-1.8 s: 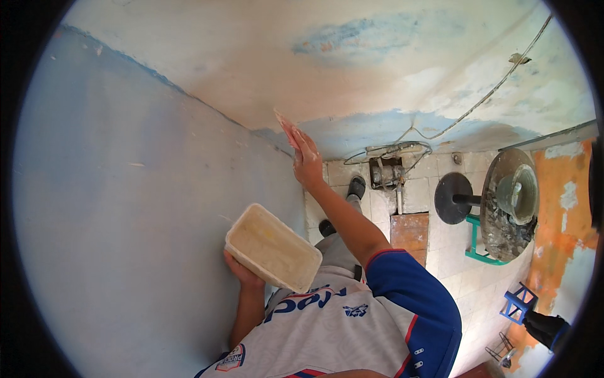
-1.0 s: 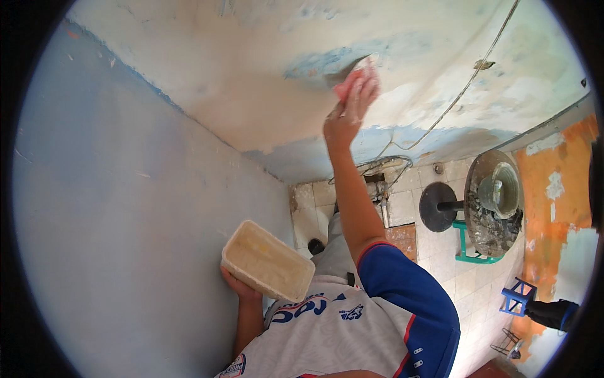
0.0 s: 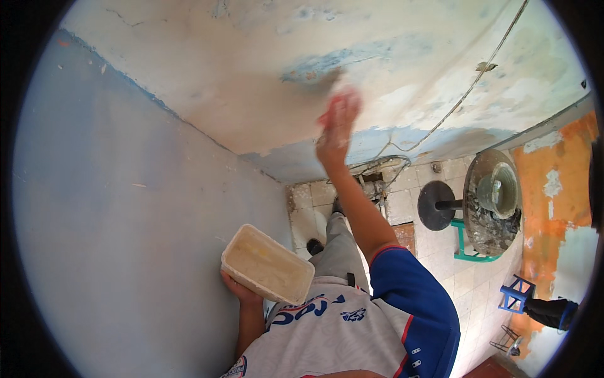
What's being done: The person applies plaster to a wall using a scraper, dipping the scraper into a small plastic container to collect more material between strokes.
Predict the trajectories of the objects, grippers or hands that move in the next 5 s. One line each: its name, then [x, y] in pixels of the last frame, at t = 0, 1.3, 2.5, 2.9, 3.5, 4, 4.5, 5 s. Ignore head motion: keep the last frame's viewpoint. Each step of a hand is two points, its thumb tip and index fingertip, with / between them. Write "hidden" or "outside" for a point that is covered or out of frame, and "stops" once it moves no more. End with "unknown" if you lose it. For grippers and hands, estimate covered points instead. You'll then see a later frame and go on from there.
red plastic scraper: [341, 107] [333, 117] [291, 121] [335, 98] [289, 120] [293, 118] [292, 115] [300, 106]
rectangular plastic plaster container: [268, 266] [268, 265] [270, 267] [271, 268] [271, 262] [266, 262] [269, 258] [265, 251]
left hand: [220, 270]/[236, 249] [219, 269]/[235, 246] [222, 269]/[240, 248] [224, 273]/[240, 252] [223, 267]/[239, 245] [219, 269]/[234, 245] [220, 266]/[236, 244] [217, 256]/[233, 234]
right hand: [332, 115]/[338, 96] [321, 133]/[327, 112] [293, 137]/[293, 117] [324, 116]/[328, 95] [295, 131]/[288, 110] [293, 136]/[286, 117] [292, 129]/[288, 111] [298, 127]/[291, 109]

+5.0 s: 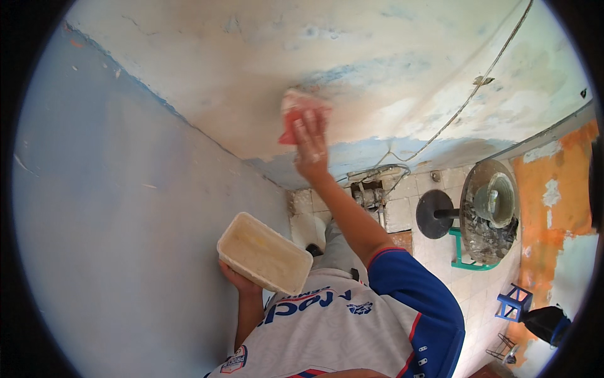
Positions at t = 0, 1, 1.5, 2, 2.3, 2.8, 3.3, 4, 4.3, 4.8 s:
red plastic scraper: [304, 116] [319, 110] [333, 95] [415, 118] [390, 149] [368, 126] [299, 146] [268, 158] [280, 144] [308, 161]
rectangular plastic plaster container: [265, 253] [266, 256] [264, 258] [265, 259] [263, 253] [260, 248] [258, 273] [264, 274] [264, 276] [266, 268]
left hand: [219, 257]/[235, 236] [218, 259]/[235, 237] [217, 263]/[233, 240] [217, 264]/[232, 242] [218, 260]/[232, 238] [210, 252]/[227, 228] [205, 279]/[223, 255] [210, 279]/[229, 255] [211, 281]/[228, 258] [217, 274]/[232, 252]
right hand: [301, 136]/[295, 120] [320, 126]/[314, 107] [333, 115]/[331, 93] [404, 128]/[420, 119] [396, 160]/[395, 151] [358, 141]/[369, 130] [300, 165]/[299, 150] [276, 174]/[271, 158] [275, 161]/[280, 144] [317, 176]/[313, 163]

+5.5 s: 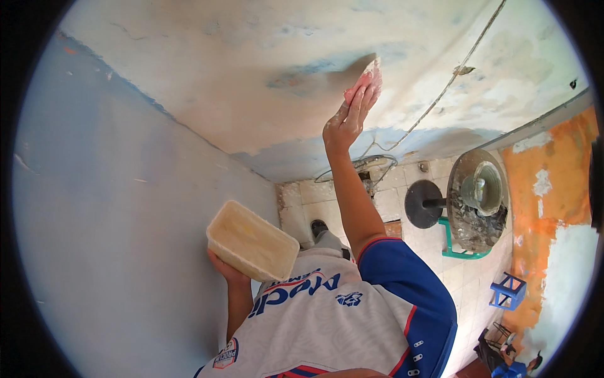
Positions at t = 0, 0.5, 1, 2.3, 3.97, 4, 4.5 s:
red plastic scraper: [365, 82] [303, 92] [285, 103] [278, 101] [276, 113] [279, 114] [303, 105]
rectangular plastic plaster container: [253, 242] [252, 258] [257, 258] [260, 264] stops
left hand: [208, 246]/[223, 225] [207, 261]/[221, 239] [214, 263]/[229, 244] [221, 272]/[233, 253] stops
right hand: [349, 100]/[363, 84] [292, 115]/[297, 99] [282, 121]/[284, 104] [279, 123]/[279, 107] [279, 131]/[273, 120] [278, 132]/[272, 121] [286, 130]/[288, 116]

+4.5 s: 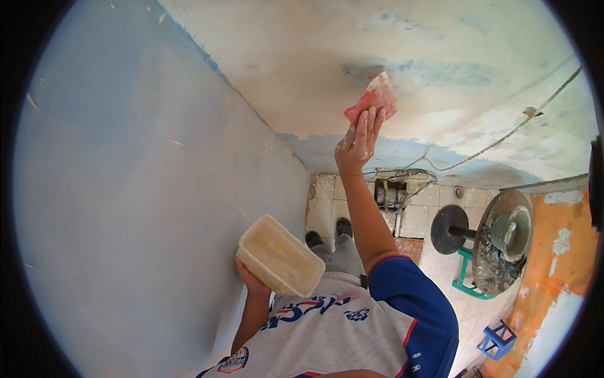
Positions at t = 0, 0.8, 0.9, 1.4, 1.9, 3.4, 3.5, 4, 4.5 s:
red plastic scraper: [373, 101] [369, 95] [349, 94] [410, 148] [367, 181] [375, 203] [372, 202] [360, 192] [363, 183]
rectangular plastic plaster container: [281, 256] [282, 256] [283, 256] [291, 230] [309, 161] [301, 159] [307, 166] [319, 179] [320, 188]
left hand: [235, 256]/[254, 239] [237, 254]/[256, 238] [237, 253]/[258, 236] [242, 226]/[264, 210] [252, 162]/[282, 140] [235, 164]/[260, 127] [241, 163]/[273, 131] [263, 162]/[289, 143] [274, 166]/[285, 146]
right hand: [348, 123]/[354, 109] [347, 120]/[349, 107] [339, 120]/[337, 106] [425, 163]/[425, 152] [382, 194]/[385, 173] [390, 189]/[378, 163] [385, 187]/[375, 161] [377, 176]/[369, 155] [379, 171]/[367, 149]

